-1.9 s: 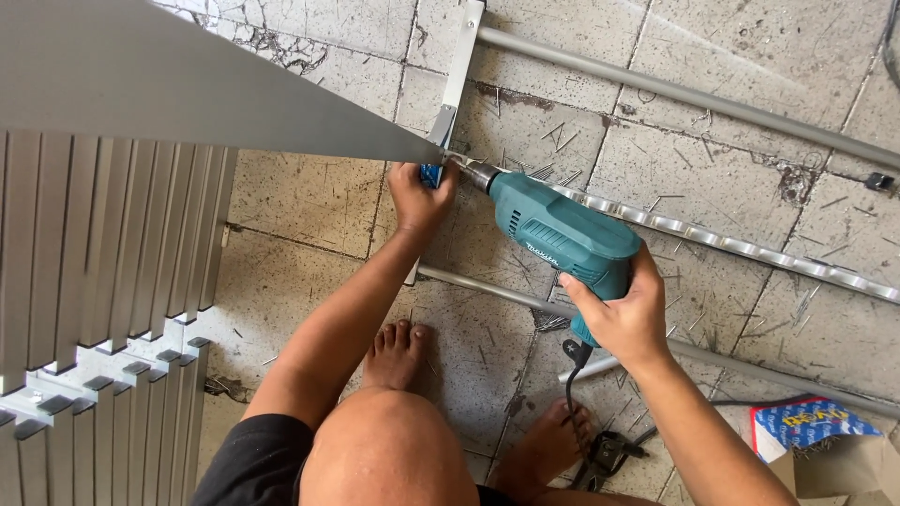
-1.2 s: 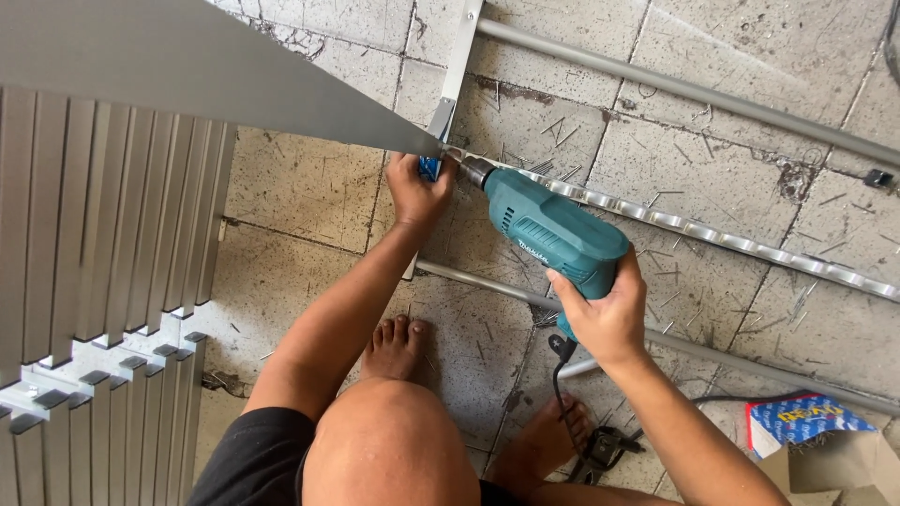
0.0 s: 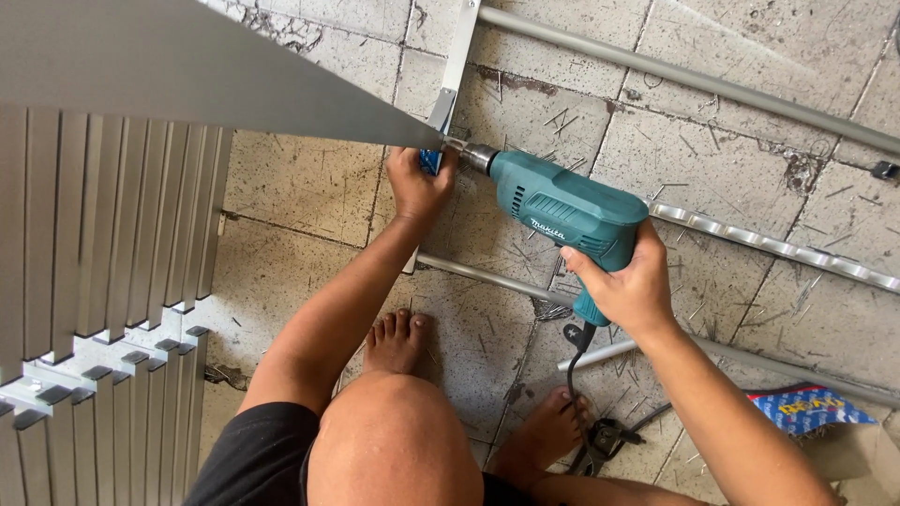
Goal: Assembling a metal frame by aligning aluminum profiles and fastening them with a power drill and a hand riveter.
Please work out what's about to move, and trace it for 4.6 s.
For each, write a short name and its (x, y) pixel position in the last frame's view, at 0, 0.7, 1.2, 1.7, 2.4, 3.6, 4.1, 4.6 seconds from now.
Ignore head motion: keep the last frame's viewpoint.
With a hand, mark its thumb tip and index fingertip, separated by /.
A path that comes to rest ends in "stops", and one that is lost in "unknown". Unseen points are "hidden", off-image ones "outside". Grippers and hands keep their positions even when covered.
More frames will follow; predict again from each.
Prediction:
teal Makita power drill: (567, 214) (569, 209) (565, 211) (564, 207) (575, 226) (633, 276) (583, 233) (574, 227)
right hand: (563, 252)/(595, 217) (562, 245)/(596, 198) (562, 244)/(595, 202) (567, 242)/(591, 197) (589, 258)/(609, 205) (633, 312)/(663, 270) (591, 270)/(619, 224) (579, 261)/(604, 216)

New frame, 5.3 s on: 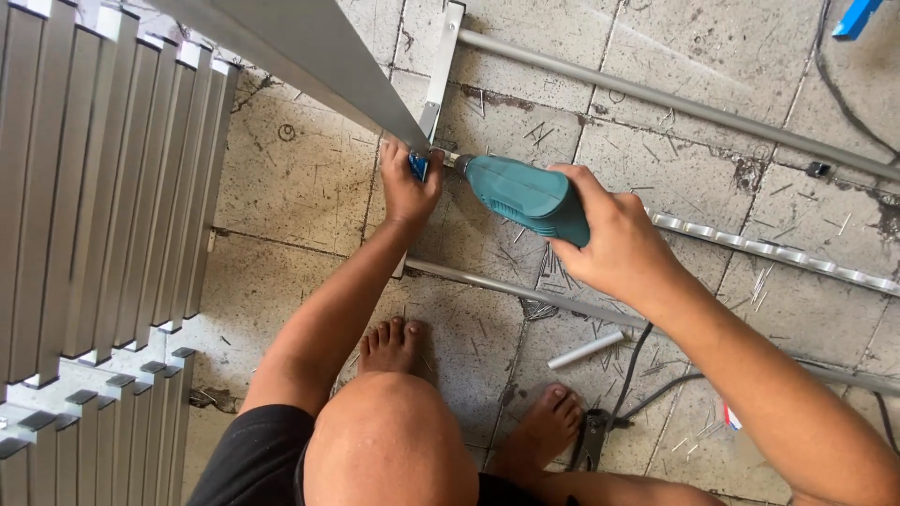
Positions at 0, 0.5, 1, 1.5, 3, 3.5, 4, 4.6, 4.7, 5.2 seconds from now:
teal Makita power drill: (529, 200) (501, 179) (493, 182) (498, 177) (708, 394) outside outside stops
hand riveter with yellow grips: (592, 441) (592, 441) (592, 441) (592, 441) (592, 441) (592, 441) (623, 459) (727, 476) (639, 420) (529, 373)
left hand: (441, 152)/(429, 149) (443, 155)/(429, 158) (445, 154)/(429, 154) (443, 152)/(428, 151) (434, 152)/(429, 148) (419, 153)/(393, 133) (423, 222)/(443, 199) (591, 421)/(616, 359) (635, 455)/(639, 382) (561, 413)/(549, 391)
right hand: (555, 230)/(550, 168) (550, 212)/(533, 144) (542, 211)/(525, 142) (545, 209)/(533, 147) (706, 430)/(730, 388) outside (606, 473)/(634, 440) (686, 497)/(694, 475) (626, 460)/(623, 436) (694, 458)/(720, 450)

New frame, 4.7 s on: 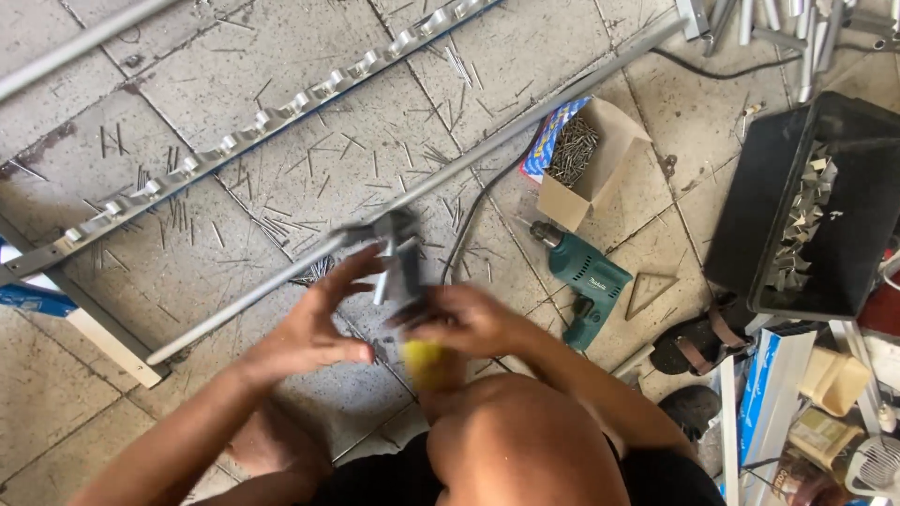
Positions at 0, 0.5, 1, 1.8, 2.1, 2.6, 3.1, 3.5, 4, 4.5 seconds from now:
teal Makita power drill: (589, 275) (589, 275) (589, 275) (589, 275) (608, 286) (610, 284) (609, 282) (610, 285) (597, 285) (597, 285)
hand riveter with yellow grips: (411, 292) (311, 340) (302, 339) (293, 345) (285, 333) stops
left hand: (385, 340)/(381, 265) (364, 343)/(348, 333) (355, 334)/(337, 333) (346, 330)/(330, 328) (336, 311)/(322, 314) (335, 319)/(320, 309) (335, 318)/(322, 310) (336, 317)/(323, 309) (342, 310)/(330, 316) (330, 317)/(318, 311)
right hand: (424, 333)/(414, 315) (539, 252)/(547, 229) (507, 234)/(509, 206) (572, 265)/(580, 249) (587, 316)/(632, 301) (590, 316)/(626, 300) (592, 315)/(626, 299) (593, 319)/(625, 301) (552, 257)/(576, 225) (555, 250)/(572, 230)

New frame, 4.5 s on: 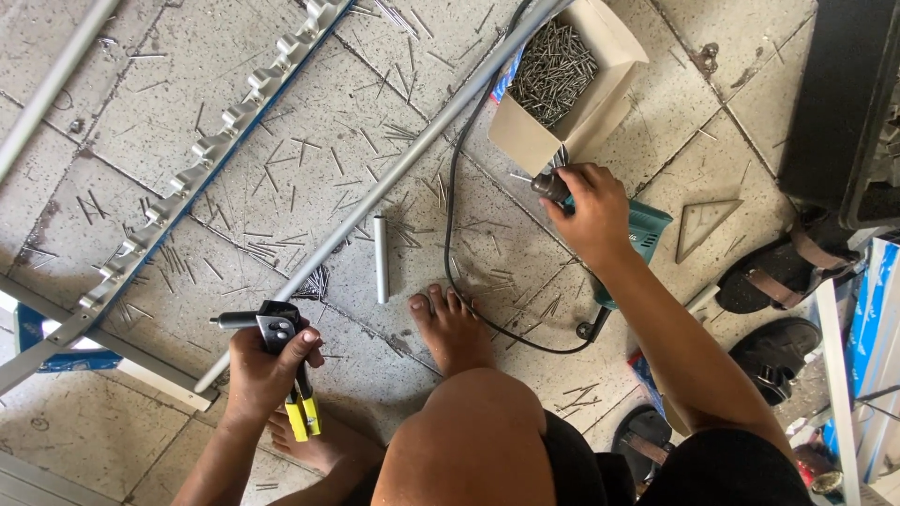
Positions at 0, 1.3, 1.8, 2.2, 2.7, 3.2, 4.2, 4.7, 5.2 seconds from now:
hand riveter with yellow grips: (288, 363) (290, 350) (301, 352) (301, 354) (290, 369) (262, 391) (205, 345) (163, 384) (188, 354)
small silver blind rivet: hidden hidden hidden (542, 45) (242, 387) (197, 447) (158, 337) (33, 387) hidden
left hand: (316, 340)/(306, 334) (327, 362)/(306, 338) (327, 363)/(306, 347) (331, 362)/(316, 348) (348, 363)/(321, 356) (319, 384)/(292, 371) (230, 363)/(202, 348) (72, 408)/(92, 391) (111, 335)/(70, 355)
right hand: (548, 201)/(559, 175) (555, 169)/(565, 156) (537, 79)/(528, 58) (550, 82)/(540, 76) (244, 364)/(245, 364) (185, 432)/(186, 437) (263, 394)/(223, 319) (252, 409)/(240, 365) (184, 373)/(226, 374)

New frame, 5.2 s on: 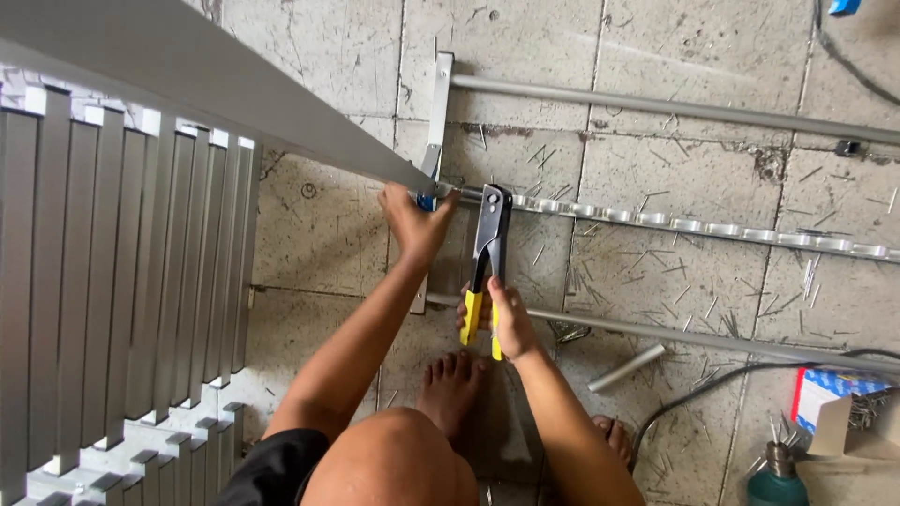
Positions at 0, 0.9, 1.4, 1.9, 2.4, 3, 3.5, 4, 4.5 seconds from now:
hand riveter with yellow grips: (488, 261) (470, 252) (459, 249) (457, 255) (452, 249) (459, 247) (480, 270) (580, 371) (558, 407)
left hand: (451, 197)/(423, 179) (442, 230)/(397, 196) (464, 199)/(406, 188) (462, 209)/(413, 188) (459, 197)/(415, 186) (464, 195)/(419, 183) (466, 217)/(415, 220) (581, 381)/(578, 353) (541, 431)/(554, 403)
right hand: (488, 271)/(468, 292) (438, 292)/(450, 297) (433, 292)/(448, 284) (469, 322)/(470, 296) (414, 304)/(435, 287) (430, 293)/(440, 286) (493, 333)/(510, 311) (641, 488)/(641, 489) (868, 430)/(865, 409)

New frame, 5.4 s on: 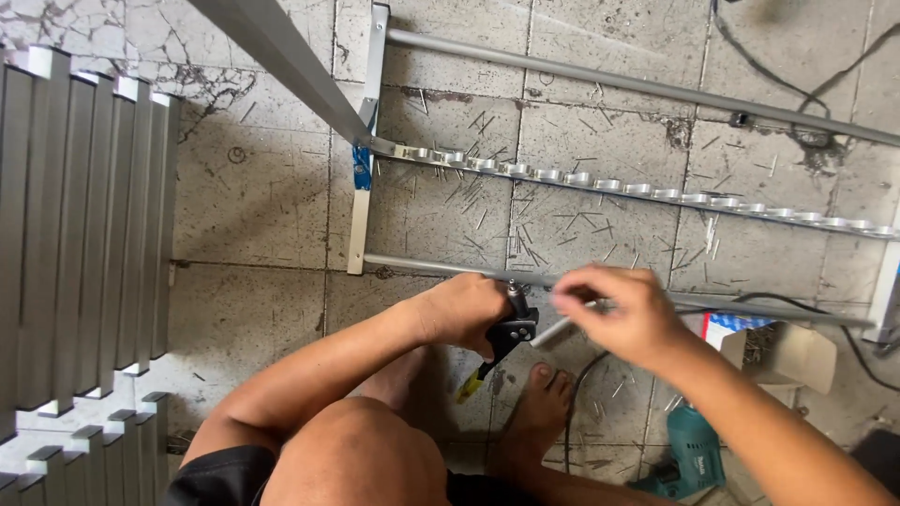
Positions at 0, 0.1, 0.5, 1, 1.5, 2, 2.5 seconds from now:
hand riveter with yellow grips: (498, 343) (500, 349) (497, 347) (472, 268) (451, 212) (464, 194) (448, 205)
small silver blind rivet: hidden (517, 293) (505, 290) (412, 203) hidden hidden hidden
left hand: (485, 364)/(488, 324) (482, 364)/(489, 325) (476, 366)/(488, 330) (503, 245)/(489, 257) (391, 182)/(360, 161) (404, 179)/(371, 142) (409, 184)/(369, 140)
right hand: (568, 292)/(566, 278) (535, 303)/(524, 293) (515, 266)/(503, 271) (499, 329)/(491, 293) (457, 219)/(460, 224) (466, 195)/(471, 219) (453, 205)/(457, 221)

